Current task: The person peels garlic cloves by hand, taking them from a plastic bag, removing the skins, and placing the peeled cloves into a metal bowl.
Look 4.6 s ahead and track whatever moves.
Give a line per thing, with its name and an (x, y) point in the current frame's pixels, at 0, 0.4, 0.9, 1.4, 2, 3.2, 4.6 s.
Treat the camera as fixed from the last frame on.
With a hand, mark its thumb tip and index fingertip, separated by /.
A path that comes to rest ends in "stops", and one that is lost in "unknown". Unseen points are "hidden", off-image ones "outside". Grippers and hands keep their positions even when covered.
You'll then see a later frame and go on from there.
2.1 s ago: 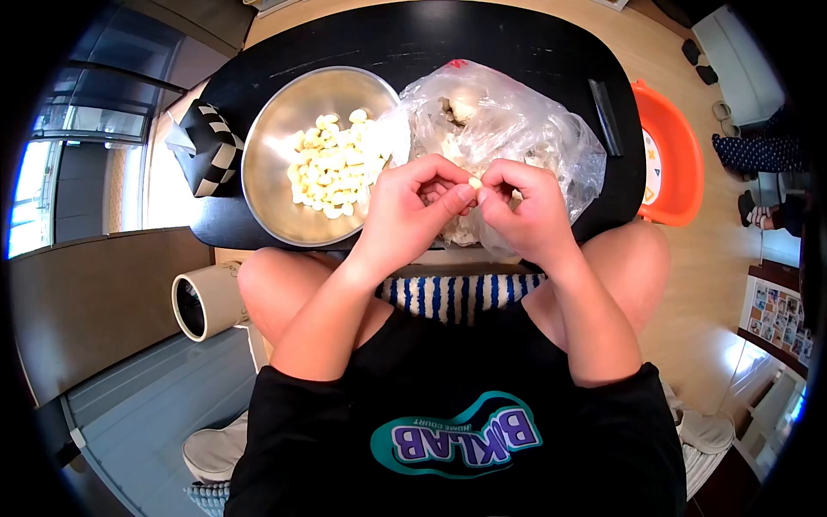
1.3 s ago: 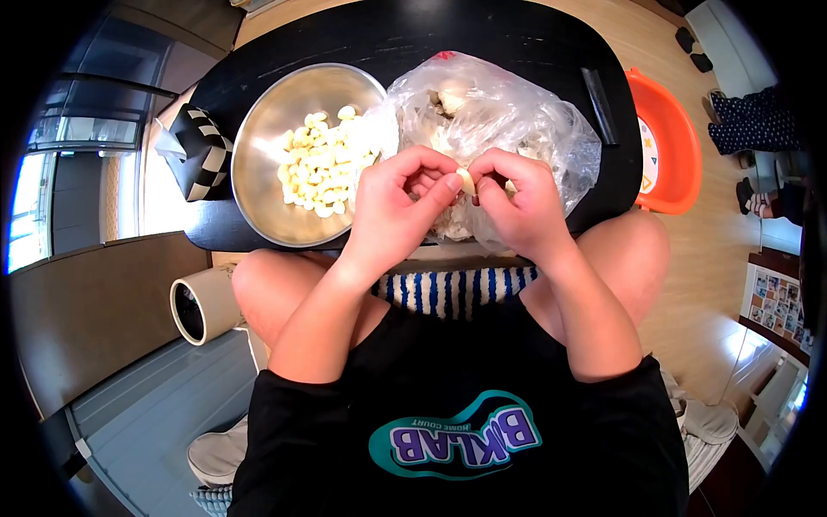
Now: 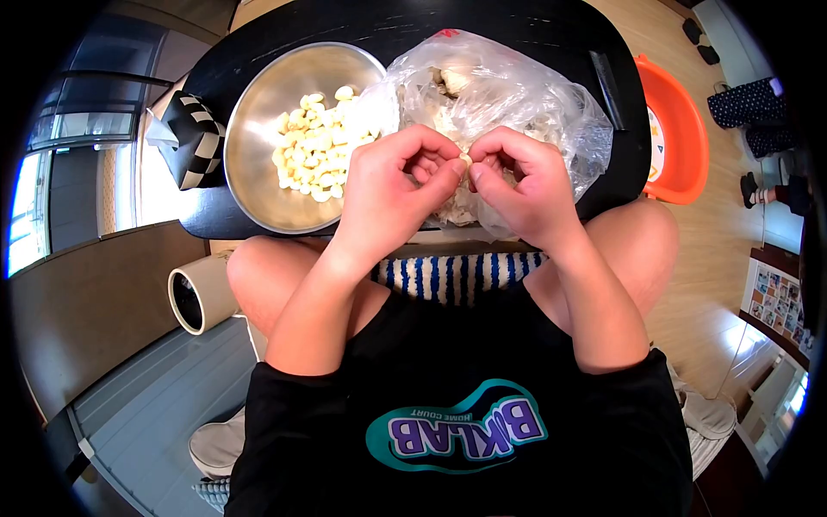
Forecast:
right hand: (472, 168)/(472, 166) (474, 172)/(475, 166) (473, 170)/(472, 166) (474, 171)/(474, 166) (477, 172)/(478, 166) (473, 170)/(475, 167) (478, 168)/(489, 170)

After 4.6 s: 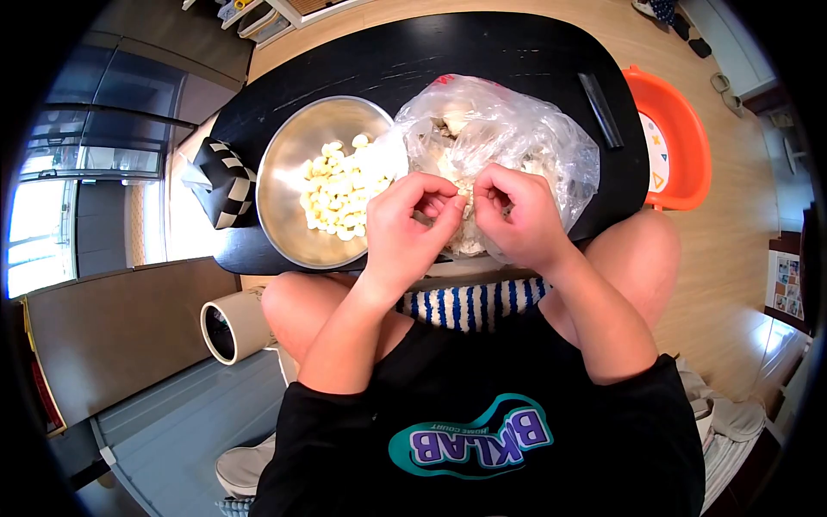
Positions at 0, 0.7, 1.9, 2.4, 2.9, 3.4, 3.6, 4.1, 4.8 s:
left hand: (459, 200)/(451, 195) (465, 202)/(457, 194) (449, 194)/(445, 189) (468, 216)/(463, 203) (468, 217)/(461, 204) (457, 205)/(450, 198) (435, 186)/(431, 184) (419, 176)/(421, 171) (434, 186)/(433, 179)
right hand: (476, 203)/(485, 204) (476, 204)/(485, 205) (483, 194)/(486, 197) (407, 145)/(417, 144) (329, 152)/(340, 147) (498, 161)/(510, 170) (483, 181)/(490, 191) (465, 210)/(470, 208) (446, 184)/(450, 203)

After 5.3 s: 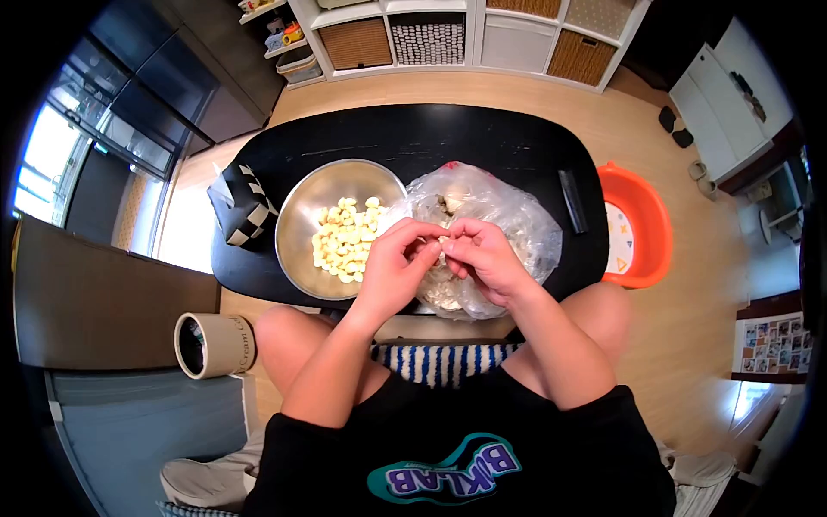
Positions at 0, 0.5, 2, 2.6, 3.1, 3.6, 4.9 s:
left hand: (436, 248)/(444, 237) (428, 246)/(433, 240) (445, 256)/(453, 243) (444, 261)/(446, 245) (445, 259)/(447, 246) (448, 264)/(449, 252) (446, 261)/(450, 253)
right hand: (445, 244)/(446, 246) (435, 244)/(435, 242) (452, 254)/(449, 252) (450, 254)/(451, 245) (454, 253)/(456, 247) (457, 255)/(460, 248) (455, 260)/(459, 254)

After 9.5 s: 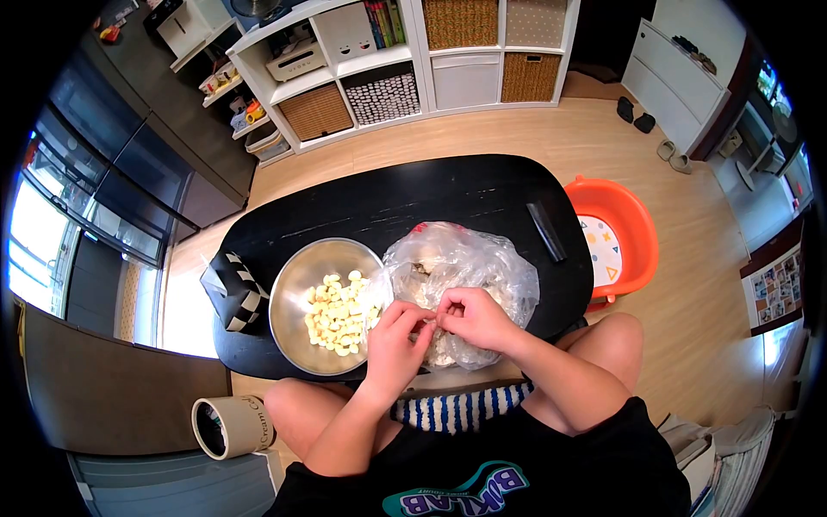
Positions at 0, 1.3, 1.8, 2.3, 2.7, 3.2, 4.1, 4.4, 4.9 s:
right hand: (439, 320)/(441, 321) (434, 317)/(435, 316) (433, 321)/(435, 317) (433, 322)/(436, 318) (436, 320)/(439, 317) (436, 316)/(438, 316) (437, 306)/(436, 308) (438, 307)/(437, 302) (435, 314)/(435, 310)

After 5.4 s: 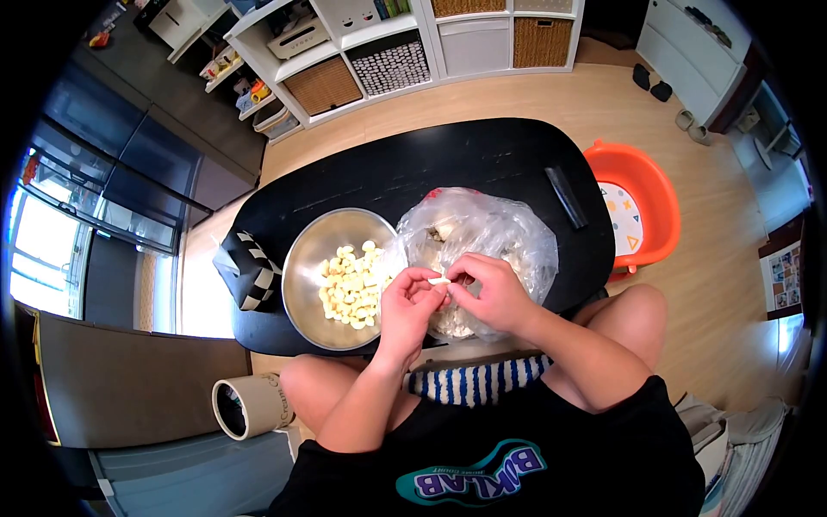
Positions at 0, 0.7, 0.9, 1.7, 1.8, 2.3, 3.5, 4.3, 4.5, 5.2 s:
slender pale garlic clove: (439, 280) (443, 280) (443, 279) (458, 260) (457, 260) (455, 263) (447, 284) stops
right hand: (452, 288)/(453, 279) (455, 286)/(455, 278) (455, 285)/(456, 277) (463, 266)/(465, 262) (463, 266)/(465, 262) (462, 268)/(463, 264) (454, 293)/(455, 295) stops

